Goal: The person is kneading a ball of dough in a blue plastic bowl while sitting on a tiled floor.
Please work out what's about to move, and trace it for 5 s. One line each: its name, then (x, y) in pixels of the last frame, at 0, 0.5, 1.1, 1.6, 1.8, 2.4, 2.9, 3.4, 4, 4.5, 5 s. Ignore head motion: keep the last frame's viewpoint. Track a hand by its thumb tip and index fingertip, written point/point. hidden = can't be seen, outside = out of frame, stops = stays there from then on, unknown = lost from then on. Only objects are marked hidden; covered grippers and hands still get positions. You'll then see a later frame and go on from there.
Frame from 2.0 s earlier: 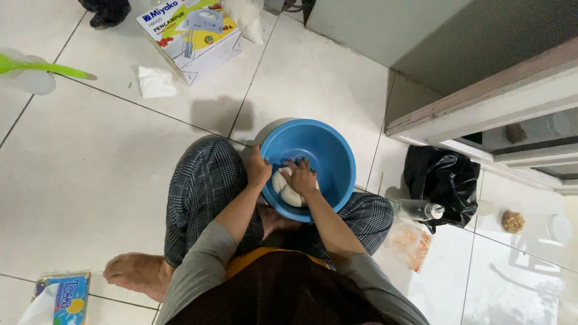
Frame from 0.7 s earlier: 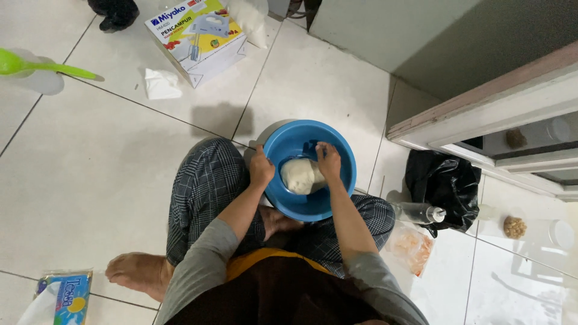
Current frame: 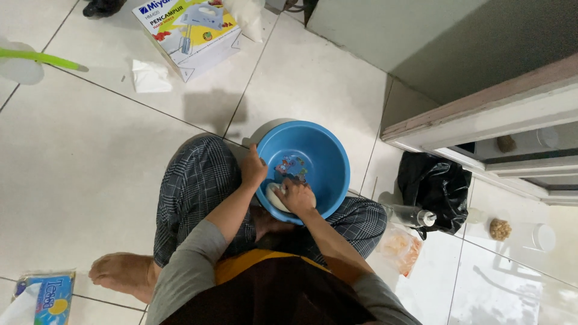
ball of white dough: (284, 196) (288, 188) (293, 182) (289, 188) (289, 194) (295, 189) (301, 161) (300, 160) (304, 186) (293, 194) (291, 182)
right hand: (274, 189)/(287, 190) (284, 165)/(291, 169) (294, 151)/(295, 152) (287, 166)/(292, 157) (279, 181)/(289, 172) (297, 191)/(305, 177) (300, 171)/(311, 169) (297, 174)/(293, 144) (301, 173)/(315, 174) (276, 187)/(282, 181) (288, 162)/(290, 164)

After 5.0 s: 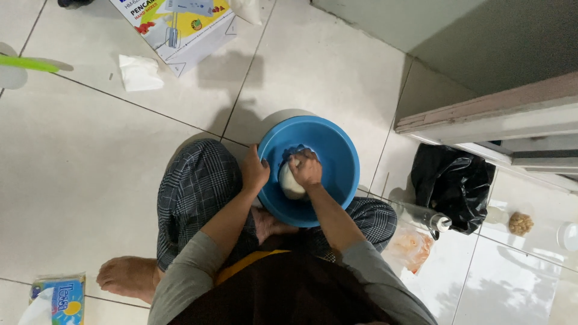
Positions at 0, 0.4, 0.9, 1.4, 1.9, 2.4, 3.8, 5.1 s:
ball of white dough: (294, 178) (298, 169) (300, 172) (296, 188) (291, 200) (294, 195) (292, 175) (302, 181)
left hand: (263, 159)/(260, 148) (262, 158)/(259, 148) (266, 158)/(261, 146) (264, 158)/(256, 143) (261, 159)/(251, 145) (262, 160)/(256, 147) (260, 159)/(257, 150) (254, 159)/(244, 142)
right hand: (290, 157)/(293, 158) (298, 140)/(298, 145) (304, 143)/(304, 143) (294, 164)/(300, 171) (281, 192)/(291, 188) (274, 193)/(280, 182) (280, 148)/(284, 157) (305, 188)/(314, 172)

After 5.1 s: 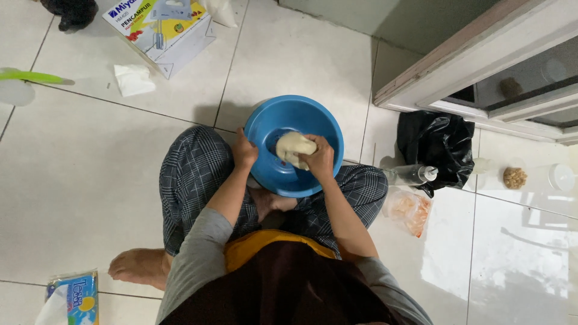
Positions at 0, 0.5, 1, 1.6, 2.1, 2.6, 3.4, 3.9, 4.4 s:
ball of white dough: (294, 149) (289, 158) (285, 159) (287, 174) (285, 168) (285, 163) (285, 161) (283, 163) (284, 168)
right hand: (298, 155)/(304, 138) (285, 174)/(282, 172) (285, 137)/(287, 140) (270, 171)/(280, 159) (261, 164)/(273, 154) (263, 148)/(274, 147) (267, 141)/(276, 140) (272, 171)/(274, 148) (285, 171)/(284, 158)

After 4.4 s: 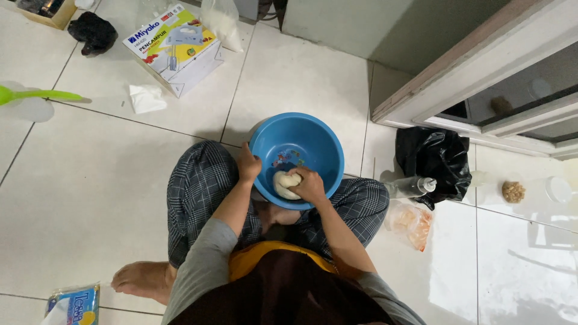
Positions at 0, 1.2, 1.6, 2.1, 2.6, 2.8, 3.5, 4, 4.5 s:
blue plastic bowl: (295, 161) (297, 163) (296, 164) (295, 167) (295, 174) (296, 177) (294, 180) (298, 177) (297, 173)
left hand: (255, 156)/(244, 143) (256, 156)/(245, 145) (256, 156)/(245, 146) (259, 149)/(246, 149) (257, 158)/(247, 151) (257, 162)/(248, 155) (257, 164)/(246, 158) (260, 160)/(250, 153) (256, 161)/(246, 152)
right hand: (289, 187)/(288, 174) (280, 159)/(288, 160) (278, 181)/(290, 184) (269, 189)/(277, 179) (270, 184)/(276, 178) (270, 178)/(275, 173) (270, 160)/(277, 163) (276, 163)/(282, 162) (272, 184)/(282, 174)

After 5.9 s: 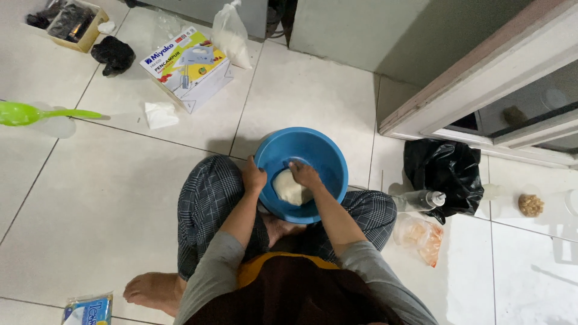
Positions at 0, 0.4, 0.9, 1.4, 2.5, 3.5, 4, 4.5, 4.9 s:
ball of white dough: (292, 186) (297, 199) (297, 197) (294, 193) (298, 191) (301, 177) (296, 188) (292, 205) (292, 191)
blue plastic bowl: (300, 174) (300, 175) (301, 177) (301, 186) (306, 183) stops
left hand: (260, 168)/(252, 156) (261, 168)/(251, 158) (260, 169)/(251, 158) (262, 176)/(254, 166) (265, 174)/(260, 164) (262, 174)/(254, 162) (262, 176)/(256, 164) stops
right hand: (290, 163)/(294, 166) (279, 193)/(290, 191) (273, 196)/(282, 186) (274, 180)/(281, 182) (284, 172)/(292, 170) (307, 177)/(317, 164) (284, 170)/(295, 175) (280, 206)/(288, 186) (285, 178)/(292, 172)

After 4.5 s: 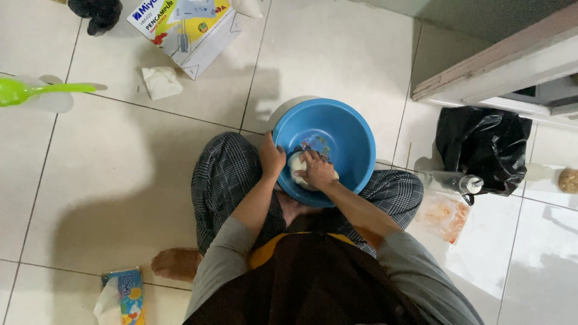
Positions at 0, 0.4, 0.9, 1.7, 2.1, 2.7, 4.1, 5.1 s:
ball of white dough: (309, 171) (309, 155) (318, 150) (312, 142) (312, 175) (313, 165) (324, 134) (309, 155)
right hand: (296, 172)/(305, 151) (301, 142)/(309, 134) (316, 144)/(325, 135) (321, 114)/(322, 126) (296, 180)/(306, 167) (292, 158)/(303, 151) (315, 151)/(318, 134) (315, 151)/(323, 141)

